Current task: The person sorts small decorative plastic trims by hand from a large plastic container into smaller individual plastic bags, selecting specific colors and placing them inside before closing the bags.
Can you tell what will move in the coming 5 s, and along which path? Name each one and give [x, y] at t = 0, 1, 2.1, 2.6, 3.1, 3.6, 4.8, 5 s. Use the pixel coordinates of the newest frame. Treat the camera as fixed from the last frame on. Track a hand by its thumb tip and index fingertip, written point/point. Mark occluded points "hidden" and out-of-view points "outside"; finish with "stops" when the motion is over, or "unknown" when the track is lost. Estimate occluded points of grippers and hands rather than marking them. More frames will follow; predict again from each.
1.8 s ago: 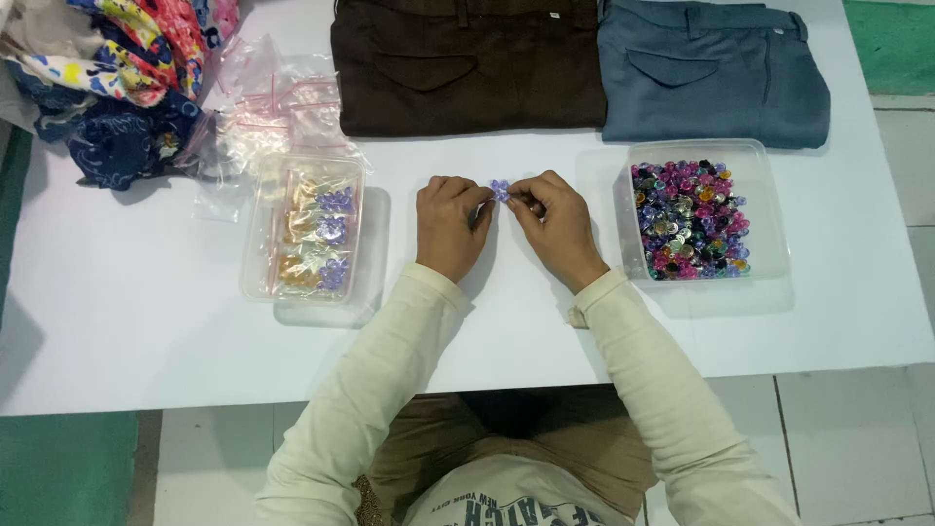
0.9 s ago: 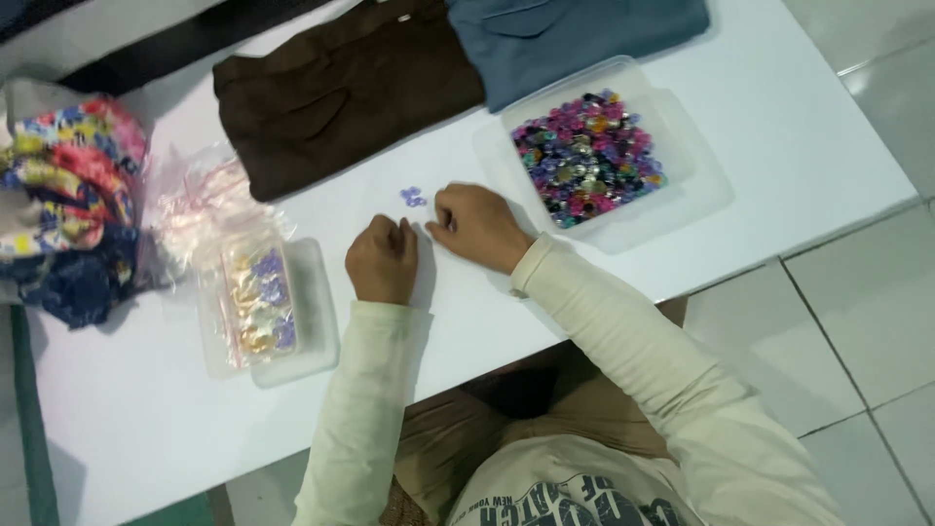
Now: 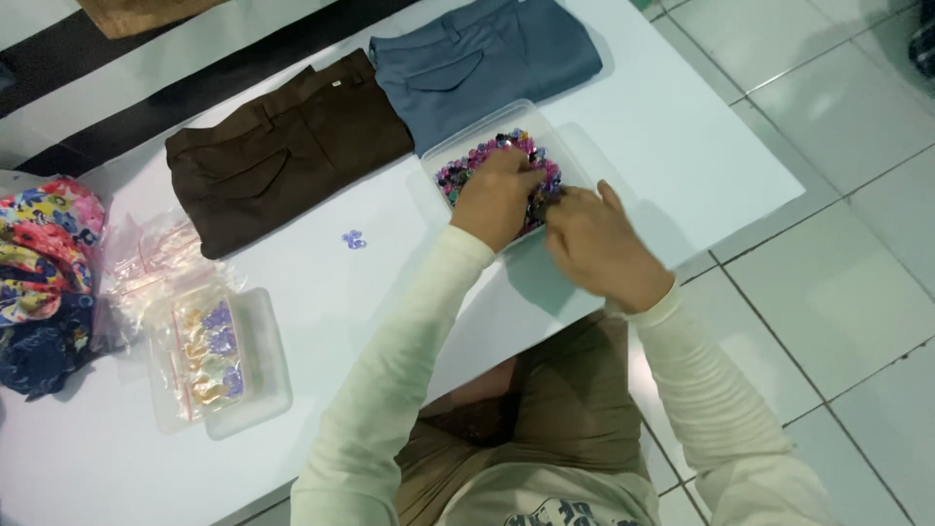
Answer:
left hand: [525, 181]/[543, 177] [496, 208]/[510, 207] [461, 195]/[468, 199] [467, 198]/[477, 166] [349, 279]/[341, 274] [350, 267]/[334, 265] [335, 261]/[331, 255] [336, 263]/[331, 259]
right hand: [551, 232]/[549, 235] [548, 165]/[546, 171] [507, 207]/[510, 216] [515, 180]/[513, 171] [394, 278]/[380, 272] [348, 260]/[341, 257] [357, 259]/[353, 249] [367, 260]/[361, 243]

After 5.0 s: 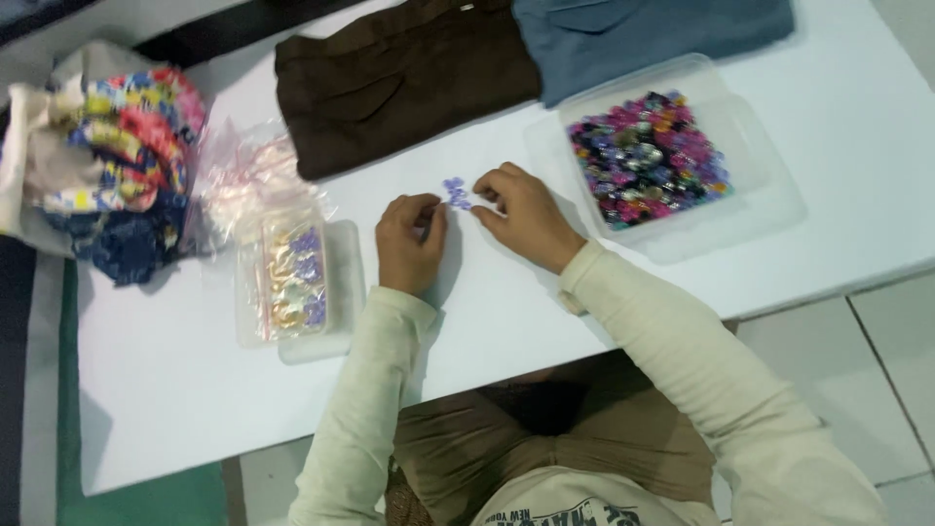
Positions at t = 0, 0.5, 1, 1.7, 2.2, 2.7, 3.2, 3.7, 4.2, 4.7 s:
left hand: [443, 208]/[439, 202] [513, 215]/[524, 186] [692, 184]/[695, 170] [599, 172]/[598, 178] [617, 163]/[618, 163] [597, 170]/[600, 166] [599, 167]/[609, 167] [605, 162]/[609, 162] [608, 152]/[625, 148] [595, 164]/[605, 159]
right hand: [477, 211]/[475, 190] [512, 308]/[511, 258] [567, 340]/[558, 304] [696, 187]/[680, 175] [692, 166]/[658, 153] [631, 199]/[632, 173] [671, 169]/[654, 161] [676, 173]/[653, 161] [663, 177]/[645, 153] [633, 188]/[629, 166]

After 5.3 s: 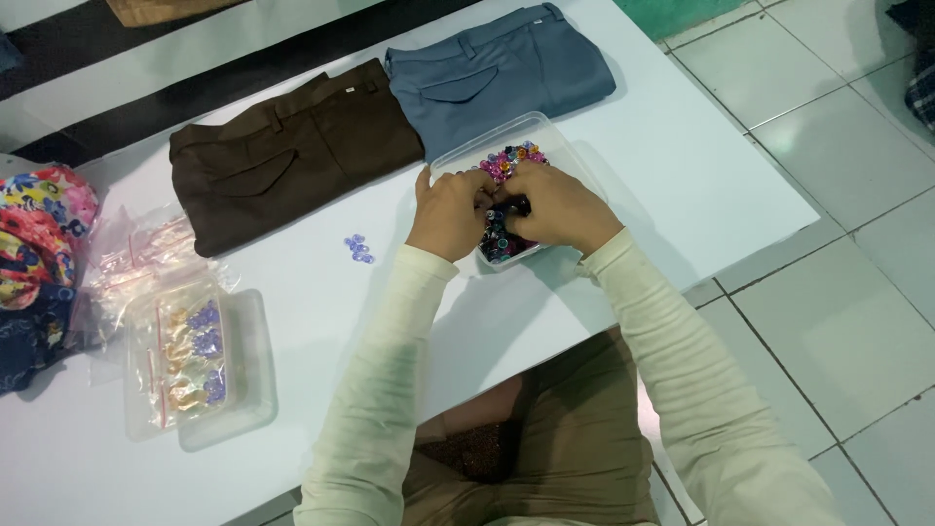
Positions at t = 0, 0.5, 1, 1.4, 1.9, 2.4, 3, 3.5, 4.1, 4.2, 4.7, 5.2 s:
left hand: [477, 209]/[490, 195] [476, 203]/[492, 197] [478, 196]/[496, 189] [440, 196]/[453, 186] [340, 281]/[336, 271] [351, 274]/[348, 268] [344, 284]/[340, 267] [341, 281]/[342, 254] [344, 277]/[337, 246] [346, 277]/[334, 244] [258, 262]/[246, 248] [219, 256]/[166, 242]
right hand: [503, 225]/[505, 209] [512, 204]/[501, 201] [519, 188]/[511, 179] [519, 166]/[512, 153] [441, 200]/[435, 188] [352, 268]/[341, 255] [360, 262]/[353, 253] [368, 255]/[352, 249] [367, 251]/[345, 233] [365, 247]/[341, 223] [369, 245]/[354, 227] [369, 253]/[357, 234]

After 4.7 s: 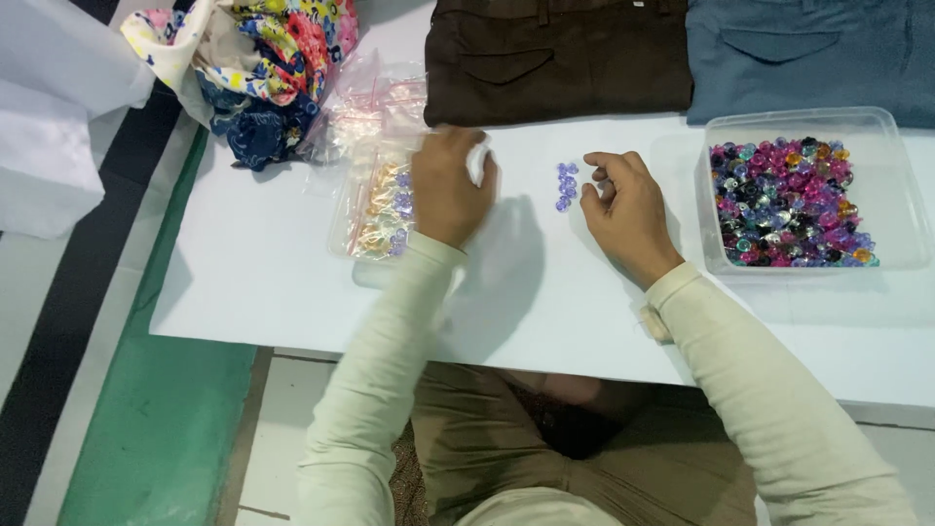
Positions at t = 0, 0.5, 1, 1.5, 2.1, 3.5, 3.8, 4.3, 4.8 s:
small clear zip bag: hidden hidden hidden [397, 98] [516, 71] [546, 103] [548, 114] [553, 117] [562, 112]
left hand: [486, 157]/[485, 139] [444, 136]/[410, 103] [436, 129]/[420, 116] [405, 132]/[388, 125] [488, 49]/[496, 56] [576, 123]/[574, 128] [578, 125]/[573, 137] [576, 135]/[567, 149] [561, 129]/[567, 109]
right hand: [592, 188]/[587, 163] [589, 196]/[587, 172] [592, 199]/[588, 177] [593, 201]/[587, 179] [604, 160]/[610, 138] [572, 137]/[572, 107] [583, 137]/[578, 108] [586, 133]/[578, 132] [565, 149]/[572, 110]

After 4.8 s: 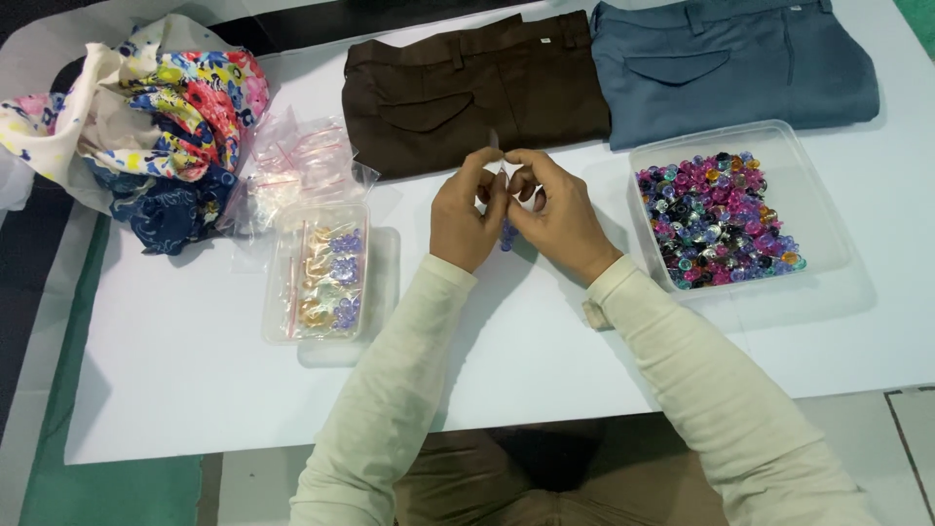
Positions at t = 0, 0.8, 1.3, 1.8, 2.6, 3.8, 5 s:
small clear zip bag: [498, 164] [512, 183] [509, 187] [509, 192] [501, 200] [491, 203] [470, 188]
left hand: [500, 179]/[502, 160] [507, 186]/[513, 176] [506, 185]/[507, 181] [516, 211]/[513, 146] [523, 217]/[515, 162] [503, 212]/[506, 167] [489, 199]/[474, 154]
right hand: [507, 199]/[507, 161] [526, 179]/[513, 159] [517, 195]/[504, 168] [520, 186]/[515, 165] [512, 184]/[514, 188] [512, 203]/[493, 181] [526, 222]/[492, 214]

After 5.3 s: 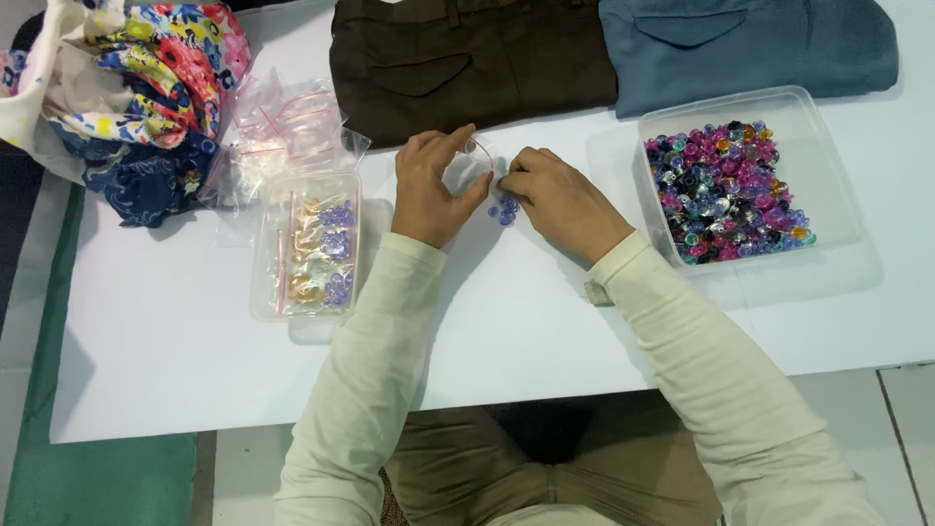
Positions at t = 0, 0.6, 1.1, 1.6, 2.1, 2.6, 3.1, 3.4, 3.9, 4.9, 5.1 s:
small clear zip bag: [469, 164] [481, 169] [459, 150] [488, 166] [459, 152] [479, 160] [500, 172] [496, 170] [463, 154] [501, 175] [479, 152]
bunch of purple plastic beads: [505, 209] [505, 209] [505, 209] [505, 209] [501, 211] [500, 213] [493, 194] [488, 182] [454, 172] [493, 188] [467, 170]
left hand: [490, 175]/[474, 128] [501, 182]/[491, 132] [484, 160]/[460, 111] [508, 178]/[497, 127] [482, 159]/[453, 115] [498, 167]/[481, 119] [514, 187]/[507, 132] [518, 184]/[505, 128] [485, 160]/[461, 114] [518, 188]/[514, 131] [503, 154]/[486, 109]
right hand: [520, 193]/[501, 191] [526, 152]/[512, 143] [531, 169]/[518, 149] [533, 145]/[522, 134] [520, 216]/[490, 199] [519, 177]/[507, 166] [525, 153]/[513, 128] [524, 146]/[511, 127] [501, 222]/[503, 210] [517, 159]/[515, 137] [533, 159]/[522, 143]

